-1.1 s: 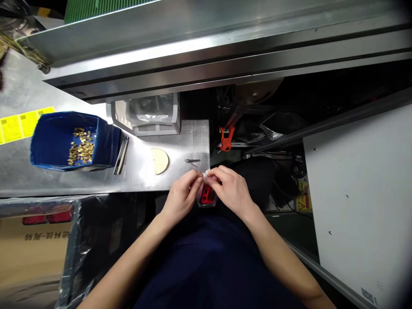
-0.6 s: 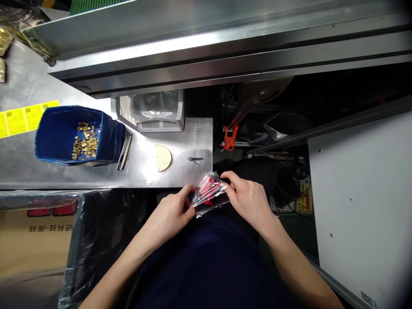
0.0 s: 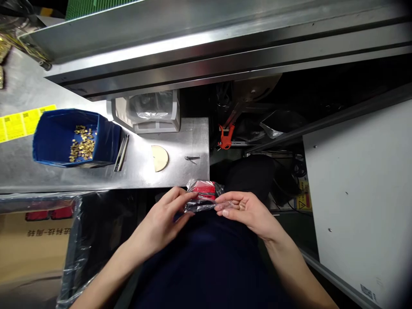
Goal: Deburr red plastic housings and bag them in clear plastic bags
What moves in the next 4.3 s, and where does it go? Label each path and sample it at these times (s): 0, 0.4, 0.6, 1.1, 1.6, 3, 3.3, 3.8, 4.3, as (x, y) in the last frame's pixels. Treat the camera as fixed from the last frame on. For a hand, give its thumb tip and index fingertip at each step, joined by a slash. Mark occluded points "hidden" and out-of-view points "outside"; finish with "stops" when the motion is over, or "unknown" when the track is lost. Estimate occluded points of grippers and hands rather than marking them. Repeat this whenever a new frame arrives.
red plastic housing in clear bag: (204, 194) (210, 202) (205, 202) (207, 205) (190, 237) (209, 210) (202, 209) (202, 217) (198, 218)
left hand: (191, 213)/(201, 198) (197, 201)/(203, 205) (210, 191)/(204, 186) (210, 203)/(213, 181) (215, 207)/(218, 207) (219, 239)/(206, 185) (214, 223)/(205, 190) (202, 185)/(213, 199) (192, 188)/(212, 202)
right hand: (220, 214)/(215, 204) (219, 208)/(212, 207) (209, 201)/(210, 202) (215, 187)/(210, 181) (210, 218)/(210, 223) (212, 196)/(216, 201) (214, 203)/(216, 208) (214, 203)/(212, 205) (220, 219)/(203, 211)

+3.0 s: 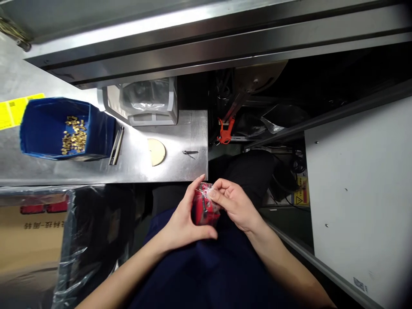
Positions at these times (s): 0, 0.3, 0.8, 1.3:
red plastic housing in clear bag: (205, 206) (198, 205) (199, 212) (195, 213)
left hand: (216, 235)/(203, 181) (211, 219)/(202, 186) (199, 181)/(210, 194) (189, 183)/(209, 198)
right hand: (209, 192)/(214, 196) (211, 199)/(213, 203) (211, 198)/(209, 200) (217, 215)/(200, 206)

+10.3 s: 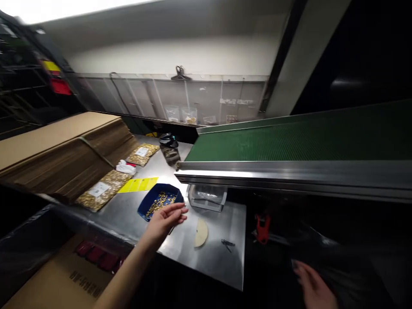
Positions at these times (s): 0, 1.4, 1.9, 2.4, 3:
left hand: (184, 210)/(184, 205) (266, 276)/(263, 274) unknown
right hand: (296, 265)/(293, 264) (268, 275)/(265, 280) (277, 287)/(274, 292) (270, 284)/(266, 286) (279, 291)/(276, 295)

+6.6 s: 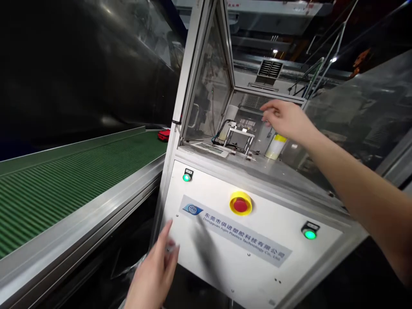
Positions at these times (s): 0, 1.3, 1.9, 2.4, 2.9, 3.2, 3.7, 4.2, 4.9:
red plastic housing: (165, 136) (165, 136) (153, 137) (119, 127) hidden hidden hidden hidden hidden
right hand: (267, 117)/(263, 114) (165, 276)/(157, 270) (138, 141)/(144, 137) (112, 129)/(118, 128) unknown

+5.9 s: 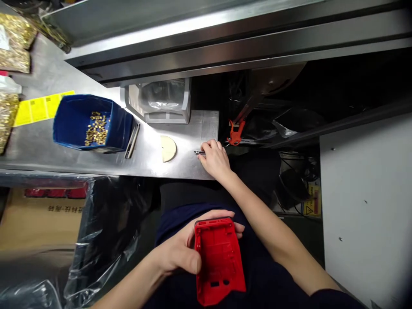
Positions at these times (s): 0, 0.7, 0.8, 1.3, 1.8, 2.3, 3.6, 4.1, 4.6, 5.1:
red plastic housing: (219, 259) (226, 245) (227, 247) (228, 253) (229, 252) (229, 250) (219, 223) (218, 221) stops
metal nail clipper: (201, 153) (226, 221) (223, 224) (224, 228) (237, 217) (227, 230) (225, 231) stops
left hand: (197, 273)/(231, 215) (225, 245)/(237, 206) (228, 248)/(235, 206) (228, 256)/(230, 207) (228, 252)/(226, 199) (228, 247)/(226, 200) (231, 264)/(216, 190) (231, 263)/(217, 190) (232, 258)/(216, 190) (225, 252)/(216, 190)
right hand: (199, 155)/(201, 151) (228, 227)/(226, 219) (226, 231)/(222, 224) (226, 232)/(222, 227) (234, 223)/(233, 219) (227, 232)/(223, 229) (219, 233)/(221, 230) (218, 231)/(220, 231) stops

